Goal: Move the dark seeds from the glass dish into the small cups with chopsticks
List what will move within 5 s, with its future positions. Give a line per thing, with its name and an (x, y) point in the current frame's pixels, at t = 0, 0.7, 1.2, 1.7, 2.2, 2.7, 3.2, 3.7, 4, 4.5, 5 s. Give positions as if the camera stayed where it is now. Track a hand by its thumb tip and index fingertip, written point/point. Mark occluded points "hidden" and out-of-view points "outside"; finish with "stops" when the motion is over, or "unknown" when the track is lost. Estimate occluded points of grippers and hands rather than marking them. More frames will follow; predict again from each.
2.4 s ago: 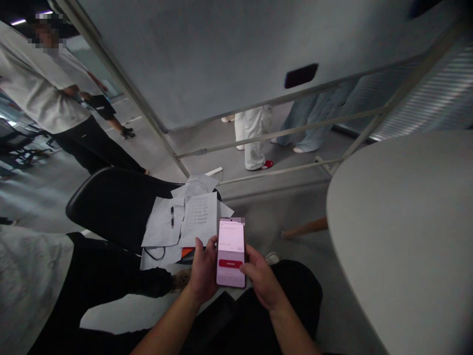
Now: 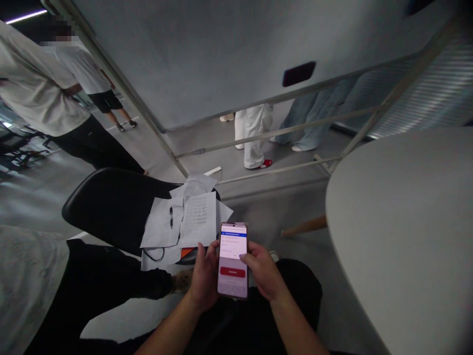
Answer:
right hand: (239, 255)/(231, 244) (240, 264)/(232, 245) (235, 273)/(230, 246) (232, 271)/(228, 246) (232, 269)/(227, 246) (232, 268)/(228, 247) (232, 268)/(228, 248) (232, 267)/(228, 248) (235, 262)/(228, 246) (228, 266)/(228, 246) (230, 266)/(230, 247)

